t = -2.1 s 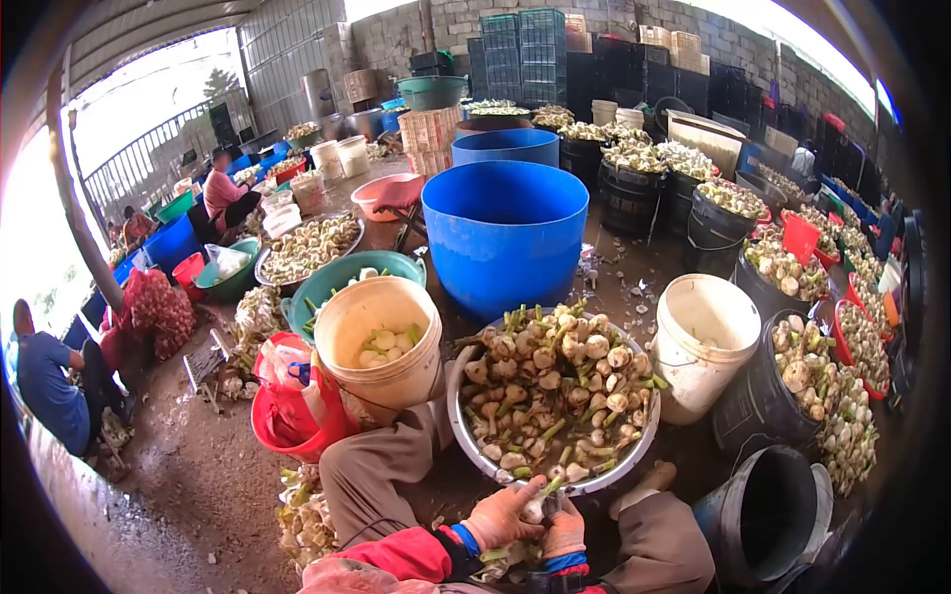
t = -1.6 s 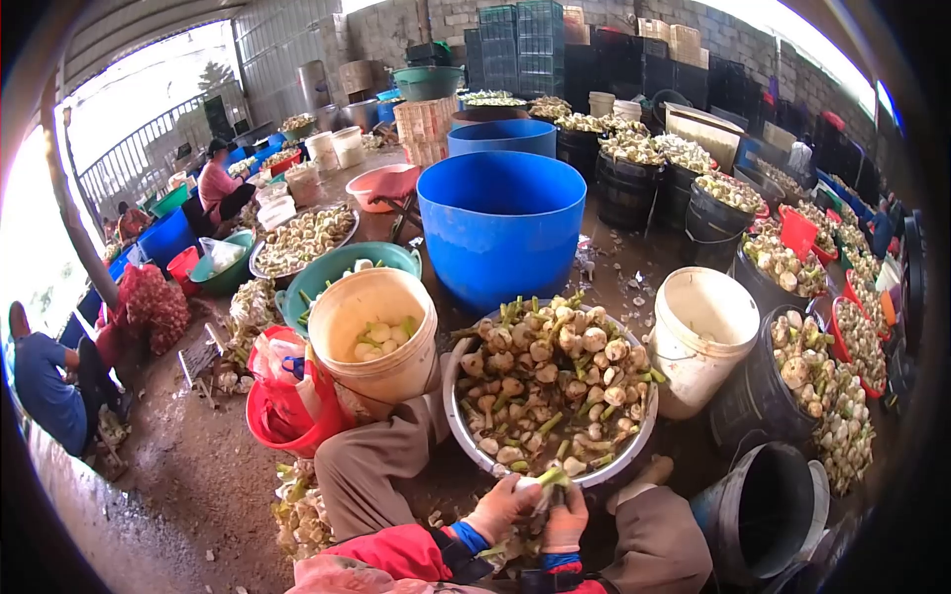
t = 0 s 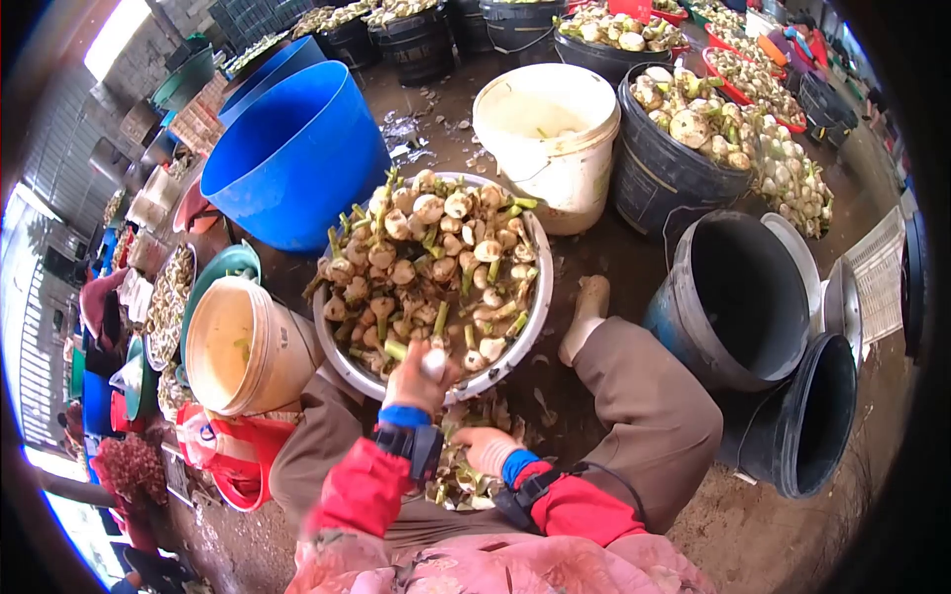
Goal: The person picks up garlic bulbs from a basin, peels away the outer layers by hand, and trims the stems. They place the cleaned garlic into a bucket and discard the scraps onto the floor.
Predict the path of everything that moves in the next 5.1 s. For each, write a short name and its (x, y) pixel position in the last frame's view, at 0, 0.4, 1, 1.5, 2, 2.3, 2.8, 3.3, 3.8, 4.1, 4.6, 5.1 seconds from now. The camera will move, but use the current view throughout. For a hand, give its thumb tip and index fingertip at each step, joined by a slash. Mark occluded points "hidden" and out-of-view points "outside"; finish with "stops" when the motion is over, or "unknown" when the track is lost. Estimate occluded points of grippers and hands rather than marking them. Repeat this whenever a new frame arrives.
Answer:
small knife: hidden hidden (477, 395) (479, 397) (478, 411) (473, 406) (478, 407) (469, 418) (459, 430) (477, 416) hidden hidden
garlic bulb with green stem: hidden hidden (444, 352) (463, 399) (441, 406) (452, 411) (451, 413) (445, 431) (439, 433) (436, 434) (450, 442) (355, 394)
left hand: (455, 364)/(430, 349) (476, 267)/(467, 262) (455, 363)/(428, 340) (476, 421)/(451, 388) (410, 404)/(428, 391) (438, 415)/(442, 396) (427, 398)/(406, 383) (435, 452)/(422, 434) (444, 449)/(437, 434) (423, 447)/(414, 430) (441, 456)/(435, 439) (327, 405)/(329, 399)
right hand: (472, 451)/(457, 443) (466, 436)/(446, 419) (477, 402)/(472, 385) (475, 397)/(475, 374) (474, 413)/(465, 387) (468, 409)/(462, 388) (476, 411)/(467, 386) (492, 428)/(482, 411) (465, 431)/(451, 401) (480, 417)/(475, 392) (471, 431)/(457, 403) (504, 444)/(486, 442)

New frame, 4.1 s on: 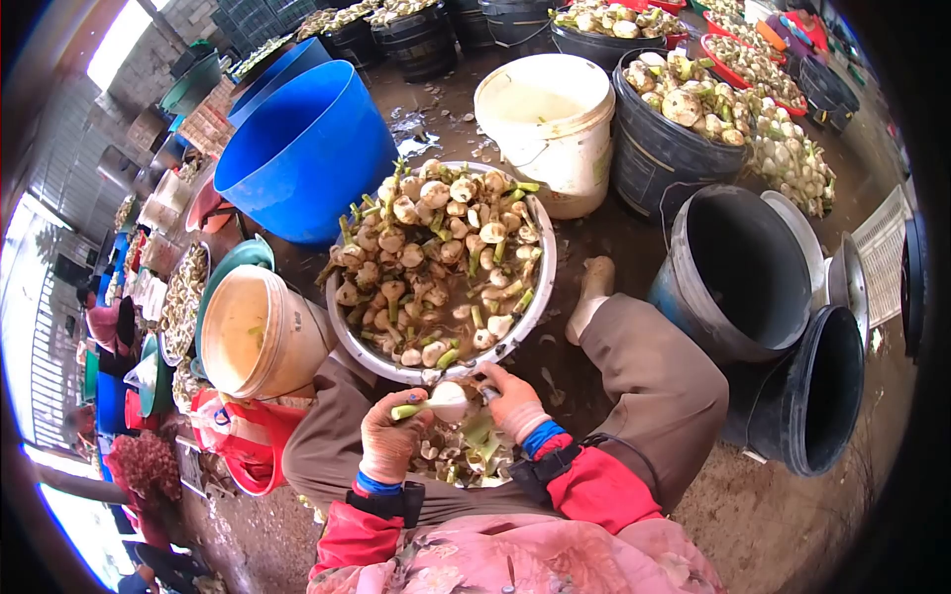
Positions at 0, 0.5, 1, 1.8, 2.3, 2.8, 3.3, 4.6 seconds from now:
small knife: (484, 389) hidden hidden hidden (463, 378) (466, 387) (468, 395) hidden
garlic bulb with green stem: (443, 402) (457, 413) (366, 369) hidden hidden hidden hidden hidden
garlic bulb with green stem: (437, 353) (437, 353) (437, 353) (447, 341) (446, 379) (465, 392) (439, 384) (469, 390)
left hand: (430, 416)/(422, 398) (448, 424)/(442, 407) (338, 379)/(340, 374) (454, 347)/(448, 338) (464, 405)/(438, 363) (481, 411)/(457, 376) (426, 388)/(448, 376) (480, 407)/(465, 378)
right hand: (487, 390)/(482, 365) (478, 403)/(465, 376) (511, 417)/(493, 415) (477, 409)/(470, 400) (460, 375)/(450, 362) (469, 384)/(468, 360) (474, 397)/(455, 379) (479, 391)/(469, 370)

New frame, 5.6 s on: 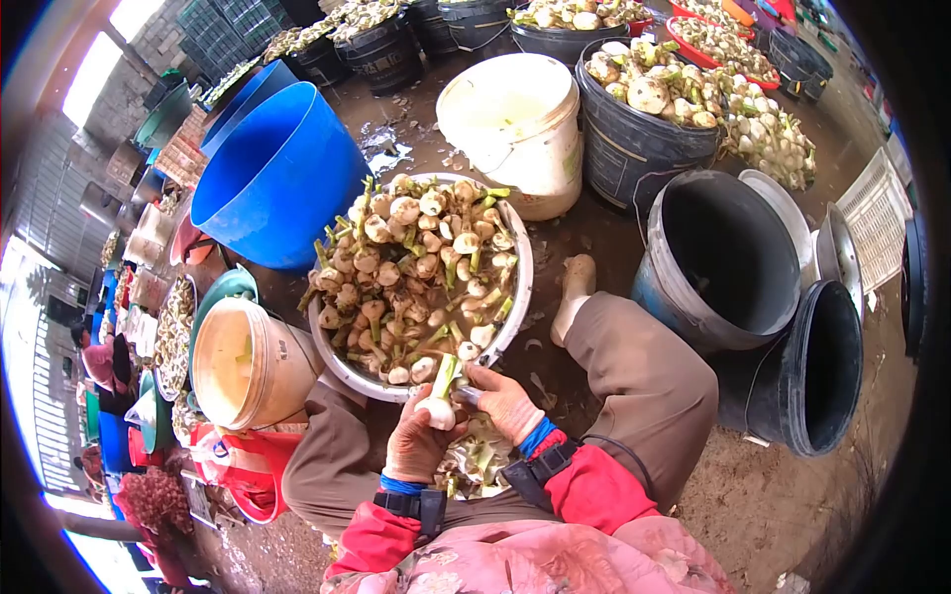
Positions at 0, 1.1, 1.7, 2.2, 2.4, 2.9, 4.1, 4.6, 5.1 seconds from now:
small knife: (467, 392) (459, 394) (458, 404) (456, 412) (456, 416) (439, 414) (458, 397) (444, 397) hidden
garlic bulb with green stem: (437, 407) (422, 410) (417, 416) (426, 435) (404, 424) (414, 427) (400, 417) (405, 418) (417, 275)
left hand: (423, 411)/(430, 385) (390, 401)/(444, 405) (419, 397)/(428, 392) (420, 429)/(423, 410) (392, 415)/(397, 405) (434, 427)/(420, 407) (399, 419)/(395, 398) (388, 421)/(392, 406) (380, 264)/(420, 265)
right hand: (466, 395)/(454, 368) (457, 403)/(449, 386) (441, 409)/(429, 392) (504, 381)/(504, 371) (464, 423)/(455, 392) (453, 417)/(429, 389) (464, 399)/(453, 376) (457, 403)/(448, 376) (473, 451)/(455, 441)

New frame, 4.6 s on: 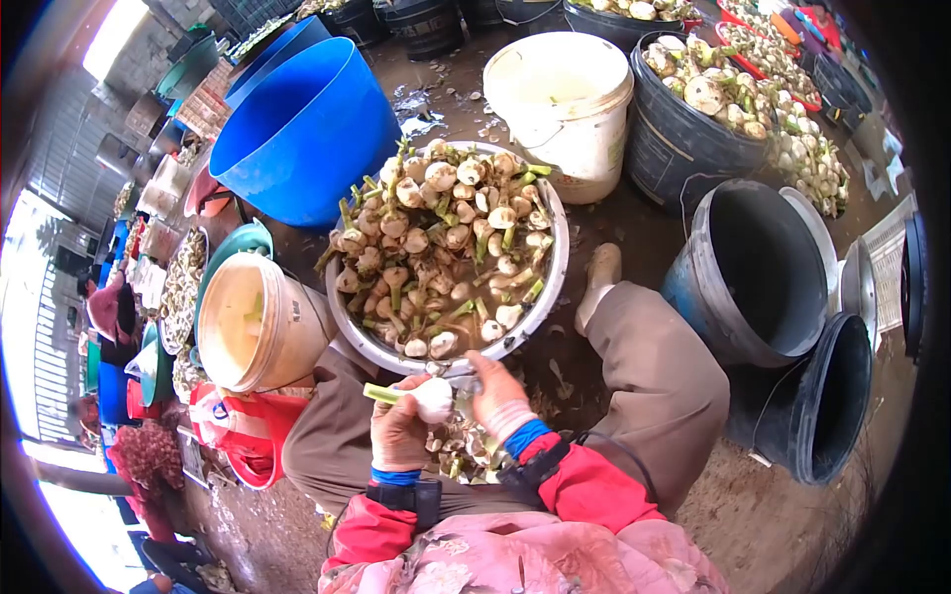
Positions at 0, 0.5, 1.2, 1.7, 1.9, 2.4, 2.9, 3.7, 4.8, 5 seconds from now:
small knife: (467, 377) hidden hidden (484, 368) (485, 369) (490, 373) (494, 377) (460, 407) (475, 396) (477, 395)
garlic bulb with green stem: (426, 398) (455, 246) hidden hidden hidden hidden hidden hidden hidden hidden
garlic bulb with green stem: hidden hidden hidden (472, 367) (470, 370) (492, 390) (473, 381) (433, 389) hidden hidden
left hand: (408, 401)/(413, 384) (417, 230)/(458, 235) (513, 298)/(505, 287) (493, 386)/(488, 366) (472, 398)/(465, 366) (503, 415)/(501, 379) (466, 394)/(469, 361) (427, 369)/(429, 352) (514, 254)/(508, 250) (519, 286)/(503, 274)
right hand: (479, 385)/(472, 356) (487, 436)/(469, 423) (474, 397)/(464, 383) (480, 367)/(473, 360) (470, 381)/(467, 369) (491, 371)/(485, 357) (488, 383)/(483, 357) (460, 404)/(447, 386) (483, 401)/(470, 382) (485, 400)/(472, 380)

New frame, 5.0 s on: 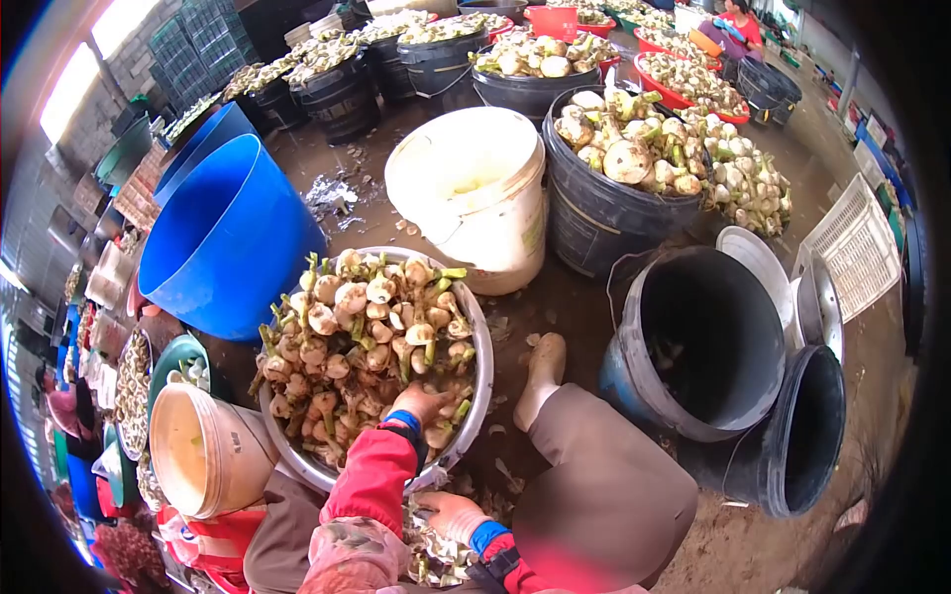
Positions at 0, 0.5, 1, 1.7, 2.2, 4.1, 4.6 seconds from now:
small knife: (422, 512) (428, 490) (428, 508) (428, 505) (420, 511) (434, 517) (442, 490)
garlic bulb with pale stem: hidden (400, 494) (413, 516) (394, 509) (387, 510) (394, 316) hidden
left hand: (449, 397)/(433, 383) (378, 507)/(387, 481) (427, 531)/(410, 504) (370, 510)/(380, 494) (377, 503)/(394, 495) (384, 313)/(393, 310) (456, 247)/(435, 235)
right hand: (431, 518)/(415, 498) (425, 494)/(422, 474) (418, 510)/(410, 494) (430, 507)/(414, 482) (423, 519)/(407, 498) (441, 516)/(426, 505) (449, 495)/(434, 480)

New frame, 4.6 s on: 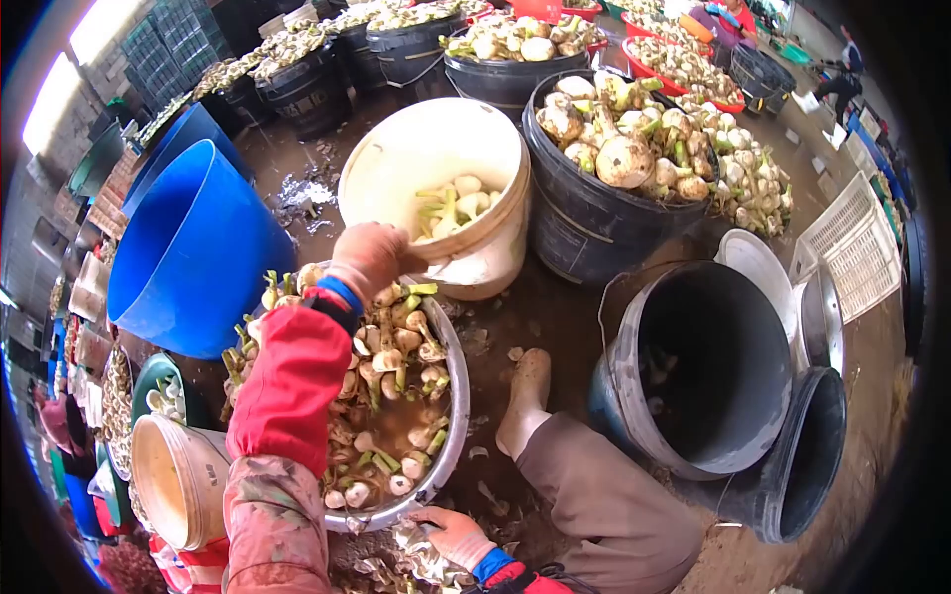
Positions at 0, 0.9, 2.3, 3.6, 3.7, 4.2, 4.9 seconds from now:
small knife: (421, 527) (422, 524) hidden hidden hidden hidden (402, 591)
garlic bulb with green stem: hidden (399, 286) outside (365, 558) (365, 568) (371, 587) (371, 589)
left hand: (421, 267)/(398, 254) (396, 306)/(393, 279) outside/(385, 588) (326, 562)/(335, 542) outside/(343, 566) (334, 592)/(362, 575) (339, 576)/(347, 556)
right hand: (428, 533)/(411, 517) (432, 533)/(418, 513) (411, 583)/(394, 570) (409, 572)/(400, 546) (413, 573)/(401, 547) (426, 546)/(422, 528) (404, 593)/(384, 578)

